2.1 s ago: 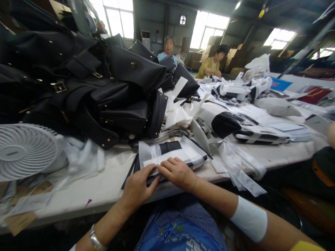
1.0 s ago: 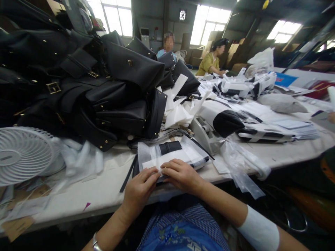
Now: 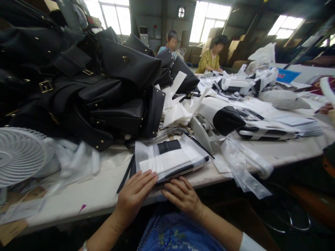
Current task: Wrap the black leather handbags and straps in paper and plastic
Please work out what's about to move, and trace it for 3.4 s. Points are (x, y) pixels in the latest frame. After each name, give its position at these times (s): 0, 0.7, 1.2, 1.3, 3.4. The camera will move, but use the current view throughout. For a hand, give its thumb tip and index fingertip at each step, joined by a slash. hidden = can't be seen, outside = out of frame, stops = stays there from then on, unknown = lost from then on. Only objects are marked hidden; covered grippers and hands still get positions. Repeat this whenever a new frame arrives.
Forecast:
wide translucent plastic strip: (157, 171) (162, 206) (161, 193) (160, 191) (159, 164)
right hand: (174, 199)/(165, 195) (167, 213)/(159, 210) (165, 188)/(157, 190) (164, 184)/(156, 186) (163, 163)/(164, 163)

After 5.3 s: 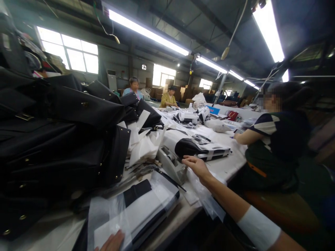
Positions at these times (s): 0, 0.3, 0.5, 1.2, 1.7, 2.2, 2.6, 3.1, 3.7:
black handbag wrapped in white paper: (133, 213) (133, 213) (133, 213) (133, 213) (133, 213) (133, 213) (133, 213) (135, 216) (131, 219)
wide translucent plastic strip: (119, 218) (119, 218) (119, 218) (119, 218) (119, 218) (119, 218) (119, 218) (123, 229) (115, 236)
piece of clear tape: (181, 162) (185, 171) (186, 172) (105, 229) (108, 225) (111, 218) (114, 220) hidden hidden
right hand: (182, 160)/(182, 163) (188, 169)/(186, 173) (188, 171)/(187, 176) (123, 228)/(125, 225) (115, 222)/(121, 209) (112, 210)/(122, 196) (143, 178)/(146, 177) (165, 181)/(166, 178) (168, 182)/(169, 170)

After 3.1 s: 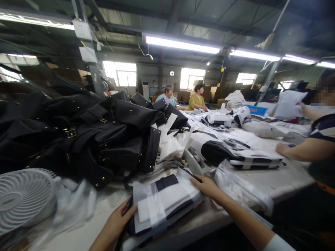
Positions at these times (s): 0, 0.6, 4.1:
black handbag wrapped in white paper: (165, 201) (162, 199) (187, 163)
wide translucent plastic strip: (155, 208) (151, 207) (169, 193)
left hand: (136, 199)/(136, 195) (126, 218)/(116, 199) (227, 219)/(232, 207)
right hand: (191, 179)/(192, 177) (194, 179)/(195, 169) (237, 160)/(235, 162)

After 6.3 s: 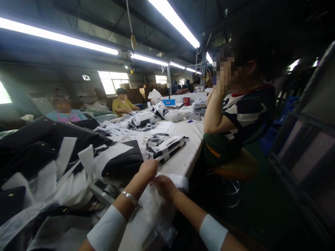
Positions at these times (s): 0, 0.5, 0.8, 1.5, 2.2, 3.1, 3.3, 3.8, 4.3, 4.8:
black handbag wrapped in white paper: (52, 236) (52, 236) (52, 236) (52, 236) (52, 236) (52, 236) (52, 236) (52, 236) (52, 236) outside
narrow clear plastic sleeve: (156, 188) (151, 230) (142, 223) (135, 235) (135, 235) outside outside outside hidden hidden
left hand: (161, 169)/(159, 164) (160, 172)/(159, 168) (140, 201)/(145, 195) outside/(130, 244) (129, 247)/(131, 227) outside outside outside unknown
right hand: (156, 182)/(151, 185) (155, 243)/(151, 229) (140, 238)/(138, 220) (139, 234)/(135, 231) (138, 231)/(135, 235) (126, 246)/(121, 243) (123, 245)/(124, 243) outside unknown

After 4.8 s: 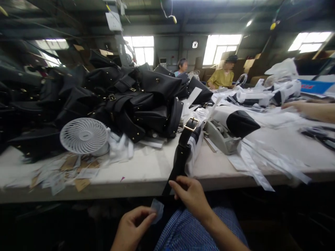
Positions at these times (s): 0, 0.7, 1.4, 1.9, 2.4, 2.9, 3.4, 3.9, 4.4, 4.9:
black handbag wrapped in white paper: (188, 148) (188, 147) (189, 147) (188, 141) (188, 141) (189, 142) (189, 139) (189, 139) (188, 136) (191, 136)
narrow clear plastic sleeve: (157, 210) (161, 210) (169, 191) (170, 182) (172, 184) (171, 184) (170, 186) (170, 182) (171, 173) (176, 171)
left hand: (155, 214)/(155, 216) (161, 209)/(162, 209) (171, 178)/(173, 176) (176, 161)/(176, 159) (174, 158)/(174, 157) (175, 158)/(172, 154) (173, 154)/(169, 148) (175, 157)/(174, 155) (175, 157)/(173, 158) (175, 161)/(174, 155)
right hand: (169, 181)/(174, 191) (170, 183)/(174, 194) (181, 179)/(176, 176) (181, 167)/(176, 164) (177, 169)/(175, 168) (178, 167)/(174, 167) (180, 159)/(177, 161) (179, 158)/(176, 161) unknown

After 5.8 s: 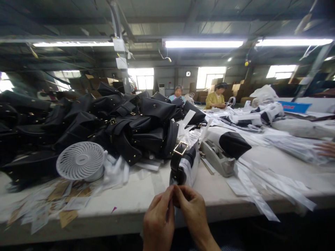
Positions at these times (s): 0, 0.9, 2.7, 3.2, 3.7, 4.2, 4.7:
narrow clear plastic sleeve: (174, 202) (167, 211) hidden hidden hidden (170, 199) (170, 201)
piece of clear tape: hidden hidden (226, 154) (233, 165) (213, 183) (173, 187) (176, 191)
left hand: (173, 200)/(174, 187) (176, 221)/(176, 218) unknown
right hand: (175, 186)/(171, 191) (177, 184)/(177, 197) (227, 153)/(227, 154) (233, 161)/(233, 167) (216, 181)/(213, 185) (173, 185)/(175, 196) (177, 189)/(177, 197)

